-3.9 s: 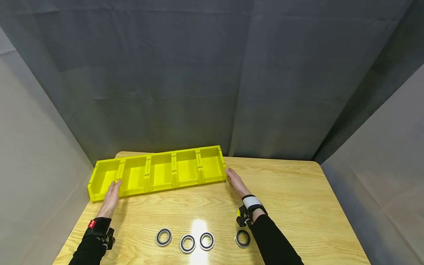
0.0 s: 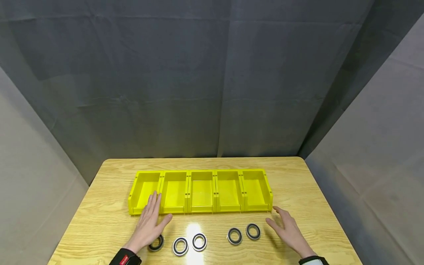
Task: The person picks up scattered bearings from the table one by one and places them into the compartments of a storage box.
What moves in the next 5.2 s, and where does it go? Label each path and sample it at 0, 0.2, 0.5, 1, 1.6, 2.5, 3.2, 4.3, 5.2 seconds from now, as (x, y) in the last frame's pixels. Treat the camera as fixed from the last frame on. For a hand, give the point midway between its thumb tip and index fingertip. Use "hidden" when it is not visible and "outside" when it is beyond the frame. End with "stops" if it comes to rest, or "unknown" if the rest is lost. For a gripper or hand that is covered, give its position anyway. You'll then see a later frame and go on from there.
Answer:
black and silver ring bearing: (253, 231) (253, 231) (253, 231) (253, 231) (253, 231) (252, 232) (257, 222) (259, 195) (254, 193)
left hand: (168, 202) (171, 203) (175, 205) (179, 212) (180, 214) (183, 217) (184, 220) (188, 226) (189, 226)
right hand: (270, 211) (264, 217) (256, 222) (251, 228) (249, 230) (248, 231) (253, 220) (255, 193) (250, 191)

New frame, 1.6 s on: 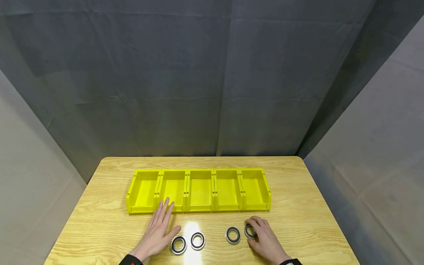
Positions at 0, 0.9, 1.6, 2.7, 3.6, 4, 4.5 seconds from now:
black and silver ring bearing: (251, 230) (251, 231) (256, 221) (257, 194) (252, 192) stops
left hand: (179, 213) (182, 216) (183, 219) (187, 225) stops
right hand: (247, 229) (247, 230) (252, 219) (254, 192) (249, 190) stops

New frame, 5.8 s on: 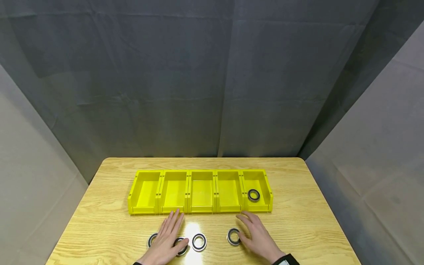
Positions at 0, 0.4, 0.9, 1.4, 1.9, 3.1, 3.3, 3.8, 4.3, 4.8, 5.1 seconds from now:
black and silver ring bearing: (235, 236) (235, 236) (234, 237) (233, 237) (234, 237) (233, 205) (233, 199) (231, 194) stops
right hand: (238, 222) (233, 231) (230, 233) (230, 237) (231, 236) (230, 204) (229, 199) (228, 193) stops

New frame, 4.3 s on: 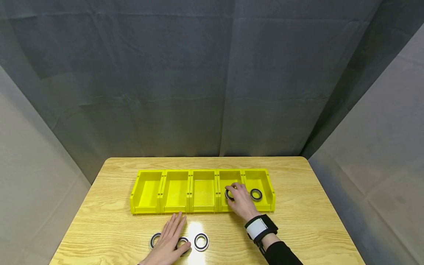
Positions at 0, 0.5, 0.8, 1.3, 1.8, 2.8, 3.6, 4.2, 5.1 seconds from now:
right hand: (227, 193) (227, 193) (227, 192) (228, 195) (227, 194) (231, 192) (231, 198) (228, 205) (224, 206)

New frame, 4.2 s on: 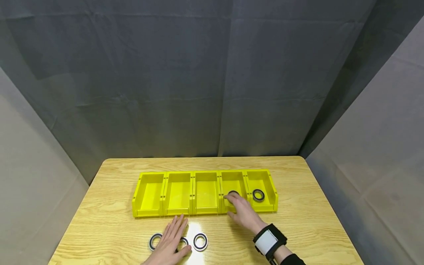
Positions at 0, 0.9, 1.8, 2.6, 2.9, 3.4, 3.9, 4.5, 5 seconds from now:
right hand: (227, 204) (223, 206) (221, 204) (220, 201) (220, 198) (218, 194) (217, 191) (217, 189) (216, 187)

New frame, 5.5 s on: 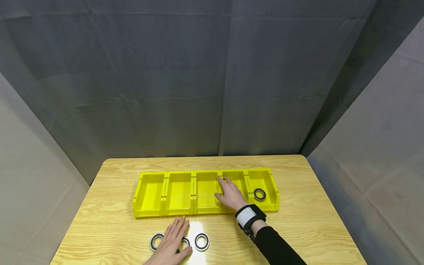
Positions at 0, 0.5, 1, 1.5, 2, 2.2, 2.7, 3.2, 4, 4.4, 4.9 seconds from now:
black and silver ring bearing: (202, 241) (202, 241) (202, 241) (202, 241) (202, 241) (202, 241) (202, 241) (202, 241) (207, 215) (210, 196) (210, 192)
left hand: (192, 231) (192, 231) (192, 231) (192, 231) (192, 231) (194, 231) (202, 235) (208, 239) (212, 213) (213, 197) (213, 190)
right hand: (217, 185) (217, 184) (218, 180) (219, 181) (226, 178) (232, 177) (239, 179) (237, 183) stops

